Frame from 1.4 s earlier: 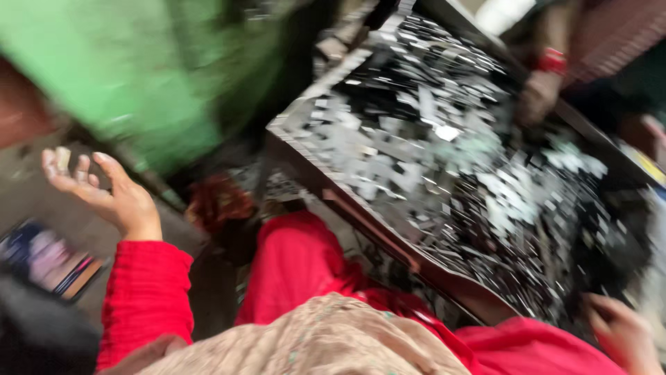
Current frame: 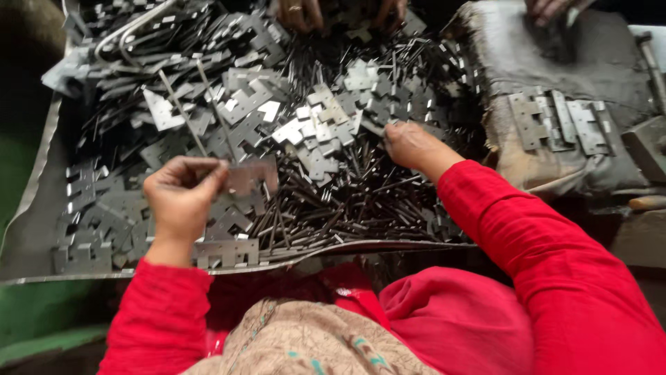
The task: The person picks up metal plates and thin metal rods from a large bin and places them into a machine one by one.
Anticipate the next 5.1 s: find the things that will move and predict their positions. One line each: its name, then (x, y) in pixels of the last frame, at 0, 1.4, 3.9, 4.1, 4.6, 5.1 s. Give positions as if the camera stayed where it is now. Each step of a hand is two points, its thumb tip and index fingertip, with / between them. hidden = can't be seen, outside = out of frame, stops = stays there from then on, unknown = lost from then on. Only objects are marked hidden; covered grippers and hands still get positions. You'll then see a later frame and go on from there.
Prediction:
notched metal hinge plate: (253, 177) (324, 204) hidden hidden hidden hidden
notched metal hinge plate: (375, 126) (328, 207) hidden hidden hidden hidden
notched metal hinge plate: hidden hidden (351, 182) (377, 181) (522, 105) (542, 123)
notched metal hinge plate: hidden hidden (236, 192) (257, 194) (313, 232) (260, 200)
left hand: (224, 169)/(218, 161) (294, 184)/(323, 173) (220, 182)/(231, 174) (248, 171)/(264, 161) (300, 247)/(310, 229) (275, 199)/(276, 194)
right hand: (388, 142)/(393, 137) (342, 219)/(330, 187) (371, 190)/(368, 175) (384, 195)/(380, 180) (517, 127)/(516, 104) (566, 101)/(558, 93)

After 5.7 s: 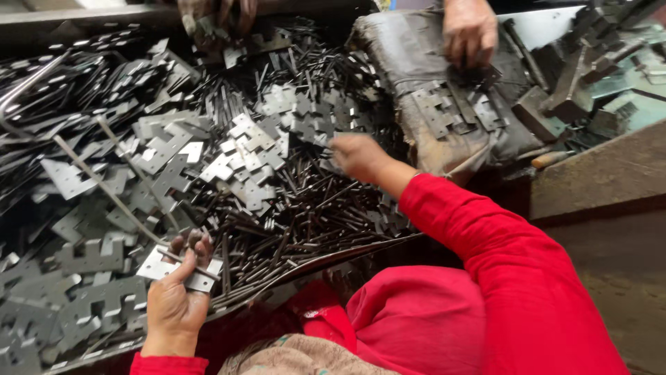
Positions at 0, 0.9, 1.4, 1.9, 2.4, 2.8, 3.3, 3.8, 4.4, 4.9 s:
notched metal hinge plate: (179, 269) (242, 225) (394, 87) (376, 115) (397, 106) (414, 100) (436, 91) (436, 91) hidden hidden
notched metal hinge plate: hidden hidden hidden (128, 263) (165, 282) (242, 285) (241, 274) (145, 279) (241, 271) (229, 247)
notched metal hinge plate: hidden hidden hidden hidden hidden hidden (326, 165) (331, 164) (303, 225) (242, 252)
left hand: (187, 250)/(182, 238) (176, 244)/(157, 234) (116, 264)/(92, 268) (135, 253)/(133, 249) (167, 237)/(177, 228) (238, 301)/(236, 267) (235, 279)/(230, 277) (164, 263)/(163, 259) (238, 253)/(244, 231) (214, 257)/(234, 234)
right hand: (331, 153)/(326, 145) (288, 206)/(267, 182) (401, 116)/(395, 79) (388, 146)/(372, 108) (425, 110)/(413, 71) (425, 91)/(418, 65) (329, 179)/(337, 166) (335, 174)/(331, 159) (299, 226)/(278, 233) (280, 248)/(239, 222)

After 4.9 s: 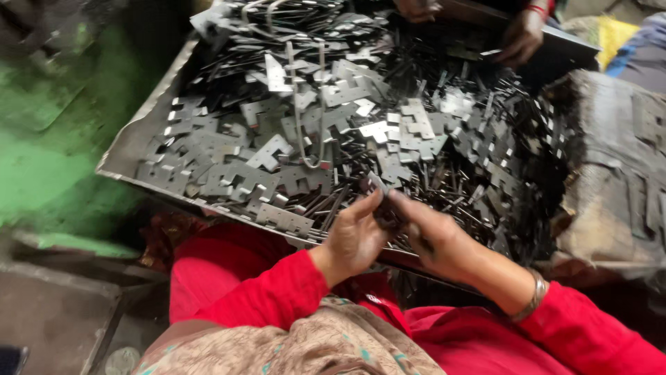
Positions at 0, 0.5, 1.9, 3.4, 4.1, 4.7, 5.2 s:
notched metal hinge plate: (381, 200) (581, 170) (647, 182) hidden hidden hidden hidden
notched metal hinge plate: (389, 211) (581, 177) (654, 186) hidden hidden hidden hidden
notched metal hinge plate: hidden hidden (398, 233) (398, 193) (621, 178) (583, 164) (643, 170)
notched metal hinge plate: hidden hidden (501, 242) (407, 201) (632, 185) (593, 168) hidden
notched metal hinge plate: hidden hidden hidden hidden hidden (327, 216) (284, 173)
left hand: (378, 199)/(395, 194) (251, 197)/(240, 168) (393, 231)/(393, 223) (381, 222)/(389, 196) unknown
right hand: (410, 231)/(398, 188) (588, 205)/(599, 177) (487, 256)/(507, 234) (428, 213)/(414, 180) (614, 197)/(643, 172) (605, 205)/(612, 170) (641, 198)/(657, 167)

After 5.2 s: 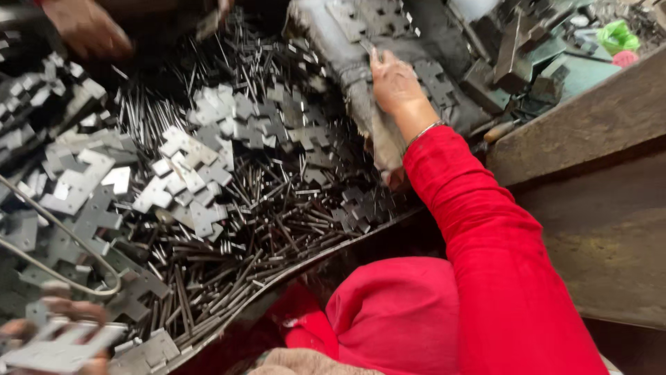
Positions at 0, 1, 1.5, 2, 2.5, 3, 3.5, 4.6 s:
notched metal hinge plate: (65, 346) (181, 311) (171, 307) (175, 316) (87, 364) (146, 374) (164, 271) (357, 122)
notched metal hinge plate: hidden hidden (345, 195) (222, 227) (222, 210) (139, 358) (161, 271) (356, 124)
left hand: (90, 324)/(103, 308) (187, 319)/(179, 308) (177, 310)/(175, 306) (195, 314)/(182, 293) (127, 305)/(130, 297) (151, 297)/(186, 281) (160, 331)/(145, 287) (56, 310)/(60, 296)
right hand: (383, 76)/(372, 46) (358, 209)/(353, 180) (359, 193)/(343, 179) (254, 214)/(239, 203) (265, 190)/(256, 176) (239, 277)/(209, 289) (231, 236)/(199, 217) (248, 243)/(212, 222)

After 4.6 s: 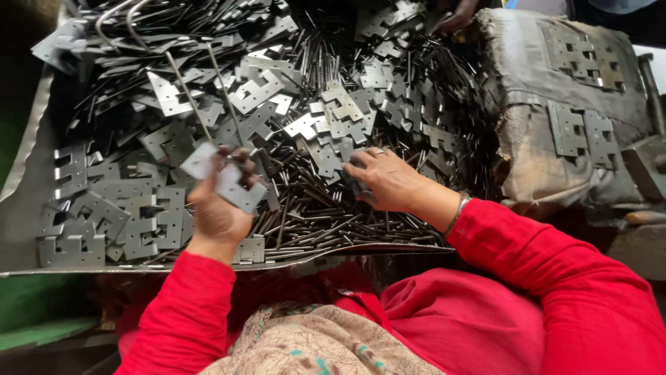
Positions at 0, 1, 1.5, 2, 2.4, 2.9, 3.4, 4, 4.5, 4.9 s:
notched metal hinge plate: (224, 178) (287, 185) (228, 192) (307, 195) (444, 118) hidden hidden hidden hidden hidden
notched metal hinge plate: (354, 179) (368, 160) (370, 166) (322, 202) (446, 123) hidden hidden hidden hidden hidden
notched metal hinge plate: hidden hidden hidden hidden hidden (246, 208) (222, 149) (230, 167) (316, 198) (428, 110)
notched metal hinge plate: hidden hidden hidden hidden hidden hidden (351, 139) (415, 141) (330, 206) (431, 115)
notched metal hinge plate: hidden hidden hidden hidden hidden hidden hidden hidden (240, 190) (264, 170)
left hand: (238, 165)/(238, 159) (300, 191)/(297, 179) (215, 165)/(234, 167) (299, 181)/(316, 181) (234, 228)/(245, 216) (248, 218)/(253, 196) (239, 139)/(245, 125) (250, 160)/(255, 159) (298, 181)/(323, 173) (278, 197)/(265, 170)
right hand: (361, 197)/(344, 165) (384, 167)/(389, 159) (390, 174)/(382, 159) (339, 207)/(322, 180) (460, 139)/(453, 118) (547, 132)/(558, 109) (348, 171)/(366, 147) (429, 125)/(426, 115) (334, 212)/(321, 160) (449, 137)/(443, 116)

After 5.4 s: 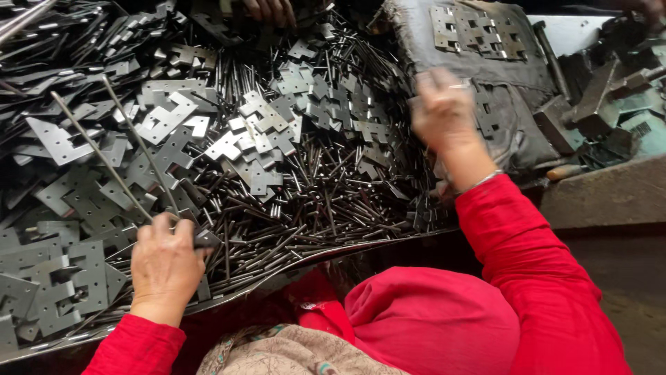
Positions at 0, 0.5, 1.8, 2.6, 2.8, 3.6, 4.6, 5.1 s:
notched metal hinge plate: (196, 235) (177, 239) (225, 225) (466, 53) (467, 60) (469, 96) hidden hidden
notched metal hinge plate: (174, 291) (174, 291) (174, 291) (187, 283) (197, 272) (188, 175) (262, 216) (407, 83)
notched metal hinge plate: hidden hidden hidden (298, 213) (298, 213) (318, 215) (266, 220) (411, 87)
left hand: (204, 249)/(190, 232) (146, 243)/(148, 212) (202, 209)/(227, 194) (178, 289)/(174, 275) (186, 277)/(176, 268) (201, 191)/(198, 164) (225, 199)/(255, 187) (203, 225)/(185, 195)
right hand: (420, 102)/(422, 83) (270, 214)/(248, 183) (281, 218)/(263, 202) (463, 80)/(467, 64) (458, 94)/(465, 79) (317, 221)/(311, 213) (282, 230)/(256, 193) (422, 106)/(421, 83)

